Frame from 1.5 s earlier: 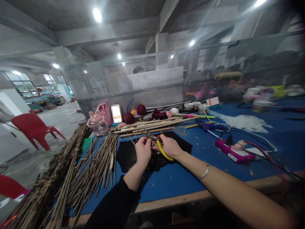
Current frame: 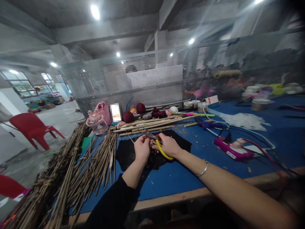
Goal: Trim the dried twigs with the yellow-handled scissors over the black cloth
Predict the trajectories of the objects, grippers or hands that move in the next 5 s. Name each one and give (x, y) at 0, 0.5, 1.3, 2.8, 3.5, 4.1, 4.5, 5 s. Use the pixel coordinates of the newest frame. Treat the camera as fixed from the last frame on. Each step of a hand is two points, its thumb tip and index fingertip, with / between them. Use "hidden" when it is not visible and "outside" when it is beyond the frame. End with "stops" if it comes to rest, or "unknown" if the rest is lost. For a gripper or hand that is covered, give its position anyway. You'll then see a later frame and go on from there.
left hand: (150, 136)/(151, 135) (151, 137)/(152, 136) (150, 136)/(149, 135) (150, 137)/(152, 137) (148, 137)/(150, 138) (148, 137)/(151, 138) (148, 137)/(150, 140) (144, 139)/(147, 139)

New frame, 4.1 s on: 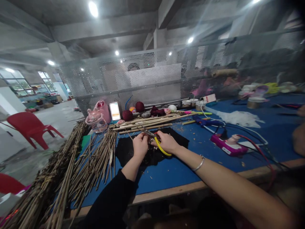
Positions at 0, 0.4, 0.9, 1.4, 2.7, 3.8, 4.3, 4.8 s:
left hand: (147, 135)/(150, 135) (146, 135)/(149, 137) (143, 136)/(146, 137) (149, 139)/(150, 139) (149, 139)/(152, 140) stops
right hand: (152, 143)/(157, 138) (152, 142)/(158, 139) (153, 143)/(159, 139) (154, 143)/(159, 139) (153, 147)/(159, 142) (152, 148)/(157, 140) (152, 147)/(158, 143) (152, 146)/(159, 144)

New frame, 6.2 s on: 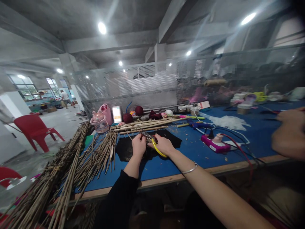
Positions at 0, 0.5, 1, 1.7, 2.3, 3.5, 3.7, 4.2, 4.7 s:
yellow-handled scissors: (152, 139) (152, 140) (158, 135) (157, 135) (162, 133) (157, 136) stops
left hand: (144, 136)/(147, 137) (144, 136)/(146, 137) (132, 136)/(133, 135) (128, 138)/(131, 138) unknown
right hand: (149, 144)/(154, 140) (149, 143)/(155, 142) (154, 136)/(160, 139) (153, 137)/(159, 140) (157, 133)/(162, 138) (153, 138)/(157, 140) (152, 141)/(155, 142) (154, 144)/(155, 142) (153, 144)/(153, 141)

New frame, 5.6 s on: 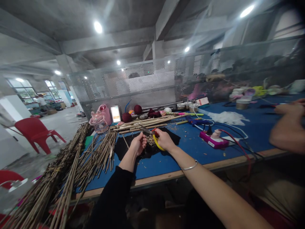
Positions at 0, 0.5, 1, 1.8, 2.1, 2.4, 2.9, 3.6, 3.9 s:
yellow-handled scissors: (154, 136) (159, 132) (164, 129) (169, 126) (163, 129) (159, 131) (154, 126) (155, 132) (153, 135)
left hand: (143, 132)/(146, 137) (144, 133)/(145, 138) (146, 133)/(147, 138) (135, 136)/(133, 136) (140, 133)/(143, 134) (152, 142)/(154, 140) (145, 137)/(145, 137) (146, 134)/(146, 134) (148, 134)/(149, 134)
right hand: (154, 138)/(154, 136) (154, 136)/(157, 135) (154, 134)/(158, 133) (158, 130)/(163, 130) (155, 135)/(159, 133) (153, 139)/(157, 136) (158, 129)/(158, 126) (152, 137)/(157, 134) (150, 142)/(154, 135)

